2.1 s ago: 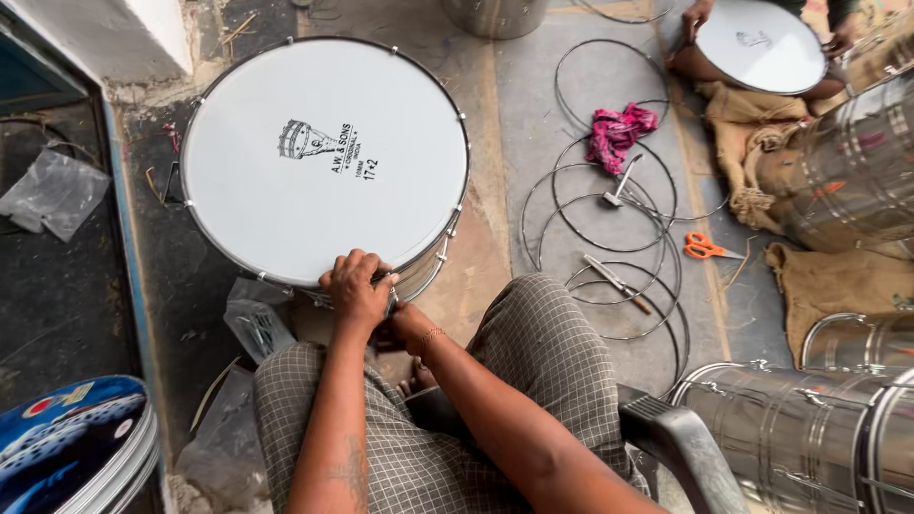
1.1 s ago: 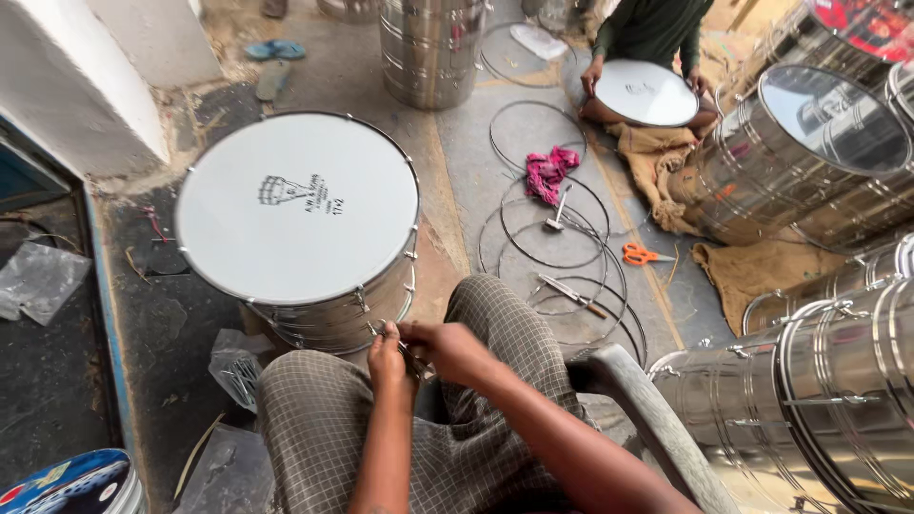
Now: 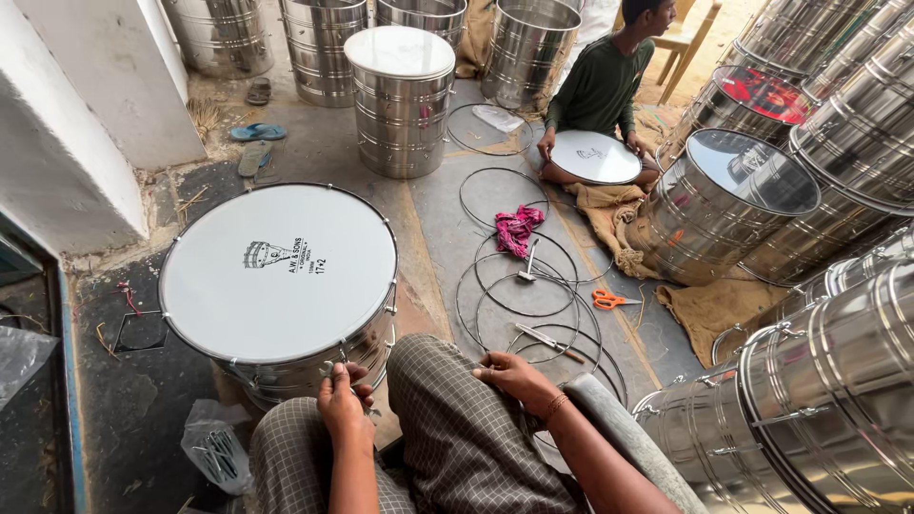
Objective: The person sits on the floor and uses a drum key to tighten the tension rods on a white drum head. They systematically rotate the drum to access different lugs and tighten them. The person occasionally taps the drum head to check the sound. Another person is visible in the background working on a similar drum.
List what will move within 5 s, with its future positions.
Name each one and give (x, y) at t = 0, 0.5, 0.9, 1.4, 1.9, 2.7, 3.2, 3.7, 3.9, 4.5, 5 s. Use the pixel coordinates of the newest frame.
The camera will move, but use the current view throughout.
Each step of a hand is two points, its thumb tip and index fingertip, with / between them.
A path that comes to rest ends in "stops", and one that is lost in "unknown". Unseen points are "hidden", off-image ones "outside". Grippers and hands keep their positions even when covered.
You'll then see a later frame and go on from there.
small open-ended steel spanner: (333, 378) (336, 379) (337, 375) (338, 374) (333, 372) (341, 366) (356, 346) (294, 371) (288, 373) (281, 377) (280, 370)
slim steel wrench: hidden hidden hidden (546, 414) (543, 423) (579, 457) hidden hidden hidden hidden hidden
left hand: (337, 365)/(353, 369) (339, 366)/(354, 370) (341, 364)/(357, 369) (342, 361)/(359, 365) (338, 360)/(354, 363) (346, 354)/(362, 357) (368, 339)/(378, 346) (304, 357)/(314, 365) (297, 361)/(308, 368) (291, 362)/(303, 370) (291, 355)/(303, 361)
right hand: (476, 374)/(477, 376) (468, 379)/(474, 375) (464, 381)/(472, 370) (482, 379)/(489, 374) (486, 378)/(486, 382) (514, 405)/(509, 397) (482, 380)/(487, 372) (485, 409)/(482, 386) (492, 412)/(490, 391) (494, 423)/(495, 413) (481, 413)/(485, 393)

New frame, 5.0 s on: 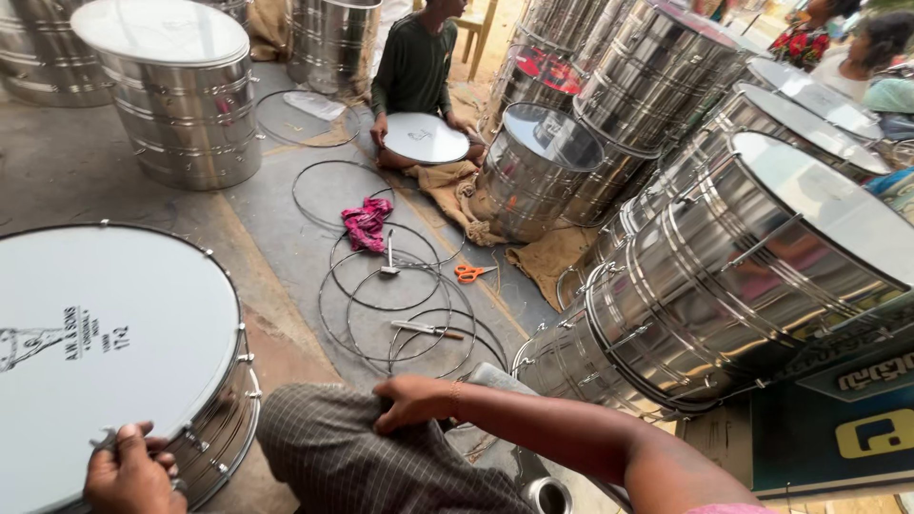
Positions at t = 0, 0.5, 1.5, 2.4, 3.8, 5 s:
steel drum with white printed head: (108, 368) (108, 368) (108, 368) (108, 368) (108, 368) (113, 343)
small open-ended steel spanner: (117, 448) (144, 434) (190, 410) (191, 411) (193, 409) hidden
slim steel wrench: hidden hidden (237, 458) (273, 403) hidden (285, 271)
left hand: (131, 425)/(150, 428) (124, 419)/(139, 418) (214, 405)/(184, 404) (219, 402)/(189, 407) (219, 400)/(191, 406) (137, 448)/(108, 468)
right hand: (378, 433)/(382, 409) (393, 391)/(386, 372) (230, 472)/(235, 466) (283, 412)/(288, 409) (211, 450)/(210, 453) (267, 287)/(283, 291)

